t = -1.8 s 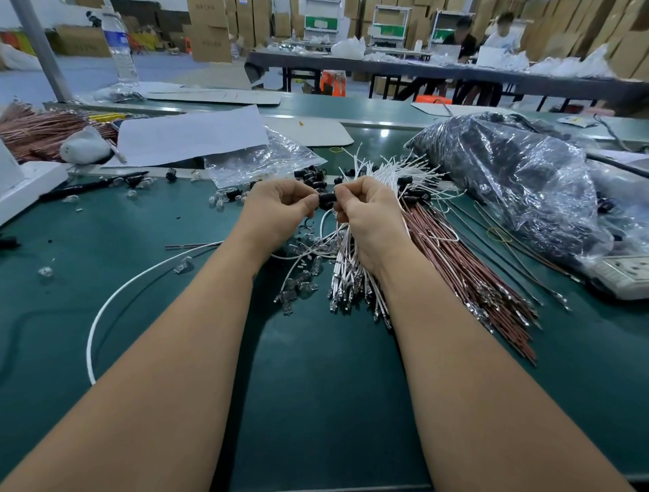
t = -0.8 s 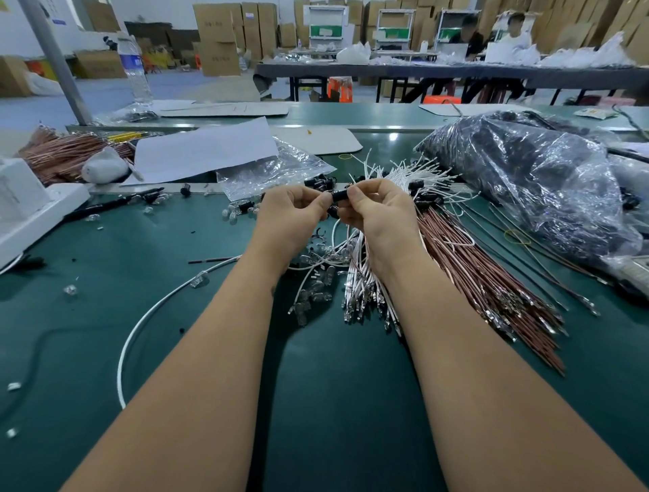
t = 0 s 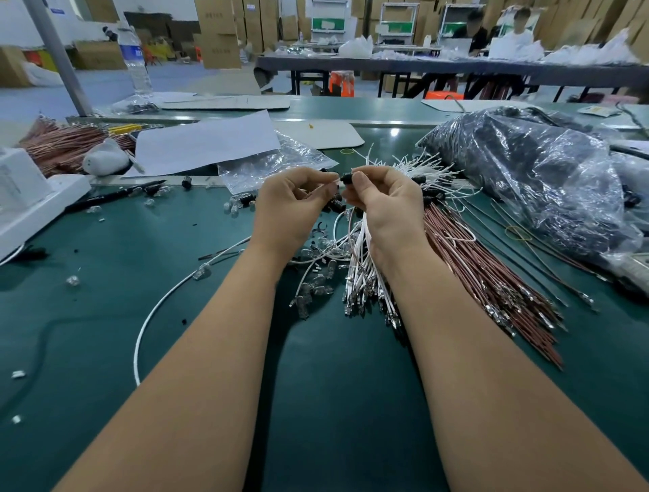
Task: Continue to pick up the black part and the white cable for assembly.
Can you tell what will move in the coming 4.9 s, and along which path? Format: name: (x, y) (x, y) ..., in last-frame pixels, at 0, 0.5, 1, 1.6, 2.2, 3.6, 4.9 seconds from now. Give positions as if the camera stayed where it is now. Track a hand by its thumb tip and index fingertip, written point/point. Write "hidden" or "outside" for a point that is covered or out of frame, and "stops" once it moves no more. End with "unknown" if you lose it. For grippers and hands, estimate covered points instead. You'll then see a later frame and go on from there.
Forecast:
white cable with black socket: (180, 283) (170, 257) (85, 262) (119, 257) (82, 242) (44, 261) (44, 261)
white cable with metal terminal: hidden hidden hidden hidden hidden (366, 162) (464, 194)
black plastic socket: hidden (358, 167) (354, 181) (415, 177) hidden hidden hidden
left hand: (335, 187)/(336, 179) (288, 152)/(289, 151) (141, 203)/(158, 168) (306, 179)/(326, 165) (163, 201)/(172, 203) (311, 180)/(322, 175) (317, 194)/(321, 199)
right hand: (353, 178)/(353, 174) (369, 169)/(372, 166) (361, 175)/(353, 180) (397, 206)/(399, 215) (374, 183)/(374, 189) (442, 173)/(450, 137) (348, 198)/(340, 204)

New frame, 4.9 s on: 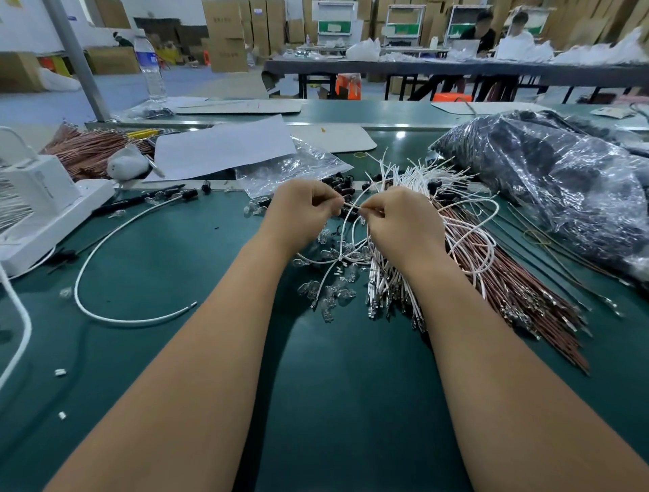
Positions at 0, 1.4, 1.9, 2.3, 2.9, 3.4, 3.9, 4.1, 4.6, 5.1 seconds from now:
white cable with metal terminal: (485, 200) (485, 208) (483, 208) (485, 207) (486, 204) (489, 203) (490, 206) (491, 204) (489, 204) (477, 228)
left hand: (337, 199)/(341, 204) (332, 199)/(328, 173) (338, 198)/(339, 177) (339, 195)/(334, 169) (341, 193)/(339, 168) (345, 199)/(347, 180) (346, 208)/(336, 172) (356, 213)/(346, 178) (339, 202)/(338, 182) (252, 193)/(269, 172)
right hand: (368, 204)/(360, 209) (367, 191)/(352, 183) (363, 194)/(356, 179) (364, 186)/(364, 193) (368, 189)/(367, 197) (364, 196)/(361, 200) (373, 202)/(358, 184) (376, 202)/(359, 183) (356, 202)/(339, 188) (364, 193)/(362, 186)

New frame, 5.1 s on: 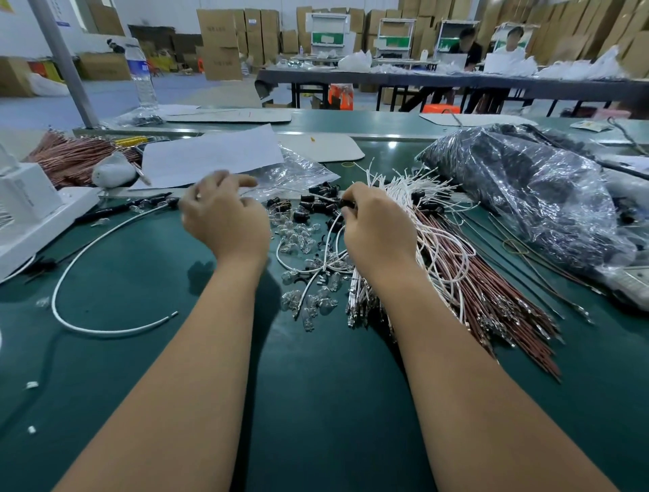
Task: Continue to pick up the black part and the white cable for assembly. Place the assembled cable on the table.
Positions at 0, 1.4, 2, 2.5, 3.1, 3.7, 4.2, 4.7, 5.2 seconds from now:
white cable with metal terminal: (456, 238) (218, 267) (208, 260) (202, 256) (204, 249) (200, 263) (202, 263) (209, 261) (204, 262)
black plastic socket: (347, 203) (340, 205) (342, 211) (329, 206) (335, 205) (342, 204) (339, 204) (347, 197) (347, 195)
left hand: (236, 203)/(254, 182) (326, 206)/(333, 199) (328, 210)/(332, 207) (317, 202)/(320, 206) (322, 205)/(325, 205) (330, 207)/(332, 207) (333, 205)/(335, 202) (341, 202)/(344, 196) (333, 202)/(339, 199)
right hand: (347, 203)/(346, 196) (341, 206)/(337, 205) (342, 215)/(337, 204) (349, 209)/(346, 198) (357, 198)/(351, 204) (354, 199)/(352, 207) (344, 201)/(341, 201) (356, 180)/(355, 181) (479, 222)/(475, 217)

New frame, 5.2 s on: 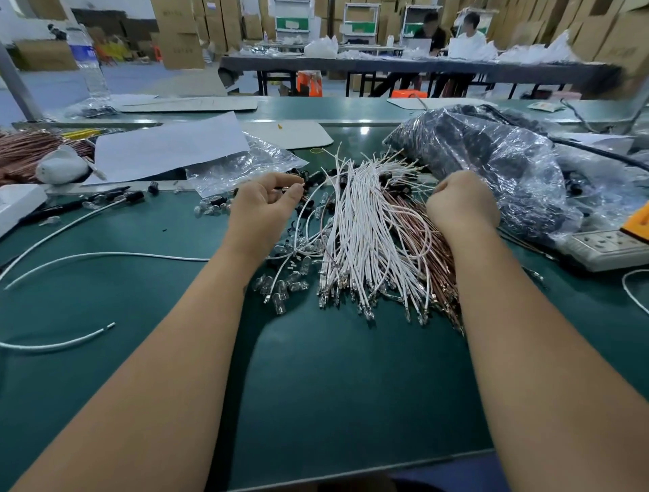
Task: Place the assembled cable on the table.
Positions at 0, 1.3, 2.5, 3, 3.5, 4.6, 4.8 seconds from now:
white cable with metal terminal: (167, 257) (161, 265) (160, 255) (165, 253) (165, 239) (156, 251) (155, 252)
black plastic socket: (313, 180) (311, 189) (306, 198) (317, 201) (318, 188) (307, 193) (297, 189)
brown cable with metal terminal: hidden (387, 136) (319, 189) (287, 202) (292, 189) (208, 240) (204, 242)
left hand: (300, 187)/(305, 185) (299, 189)/(300, 187) (293, 193)/(297, 203) (290, 204)/(292, 206) (267, 189)/(289, 159) (290, 195)/(297, 185) (281, 193)/(288, 187)
right hand: (443, 201)/(439, 197) (405, 129)/(380, 118) (330, 193)/(319, 185) (318, 201)/(313, 195) (317, 190)/(312, 184) (308, 201)/(308, 180) (329, 198)/(318, 191)

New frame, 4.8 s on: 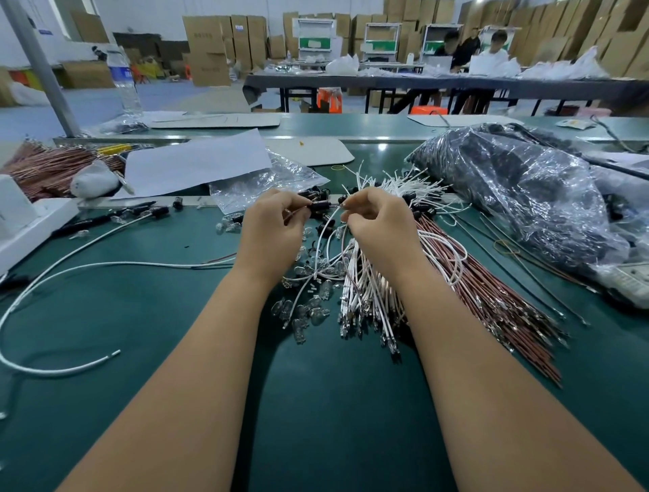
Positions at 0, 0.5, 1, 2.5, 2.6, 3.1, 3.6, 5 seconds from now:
white cable with metal terminal: (177, 266) (179, 265) (180, 267) (178, 269) (178, 268) (162, 278) (164, 281) (174, 281)
black plastic socket: (319, 206) (326, 208) (332, 212) (329, 208) (329, 208) (299, 201) (299, 205) (326, 214)
brown cable with metal terminal: (225, 257) (226, 257) (225, 262) (213, 268) (213, 268) hidden hidden hidden
left hand: (303, 209)/(311, 203) (313, 215)/(318, 212) (323, 222)/(325, 224) (324, 219)/(325, 218) (323, 220)/(327, 216) (289, 207)/(293, 204) (298, 207)/(297, 220) (315, 218)/(320, 225)
right hand: (352, 216)/(341, 208) (353, 204)/(347, 203) (350, 199)/(350, 207) (333, 209)/(336, 210) (336, 207)/(337, 210) (315, 224)/(317, 229) (308, 253)/(291, 254) (349, 207)/(339, 205)

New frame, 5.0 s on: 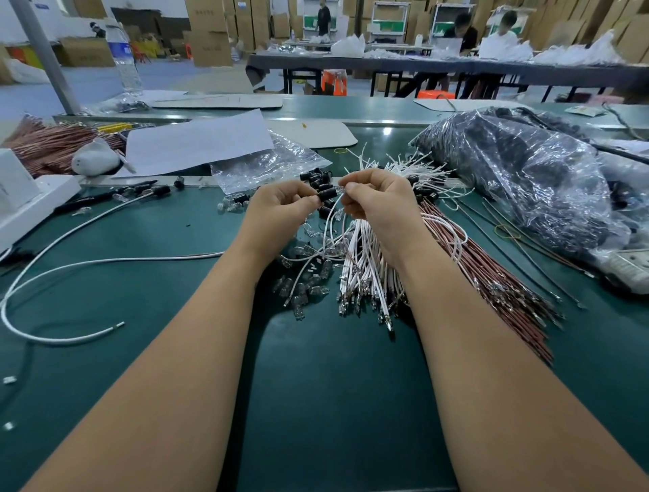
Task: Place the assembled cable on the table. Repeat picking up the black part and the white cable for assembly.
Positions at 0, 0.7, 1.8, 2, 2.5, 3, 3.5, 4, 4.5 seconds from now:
black plastic socket: (327, 195) (329, 196) (331, 194) (327, 198) (326, 202) (326, 195) (324, 203) (328, 202) (312, 183)
brown cable with metal terminal: hidden hidden (206, 253) (192, 255) (192, 255) (198, 253) (192, 255) (199, 255) (187, 256)
left hand: (315, 198)/(320, 206) (317, 198)/(322, 202) (323, 202)/(323, 202) (318, 202)/(318, 205) (318, 208)/(318, 207) (318, 202)/(319, 198) (316, 207)/(315, 208) (322, 208)/(321, 209) (301, 191)/(311, 188)
right hand: (350, 188)/(340, 186) (351, 191)/(342, 188) (343, 194)/(343, 190) (342, 196)/(340, 194) (340, 196)/(337, 194) (340, 195)/(338, 192) (336, 199)/(334, 197) (338, 195)/(336, 198) (351, 185)/(346, 187)

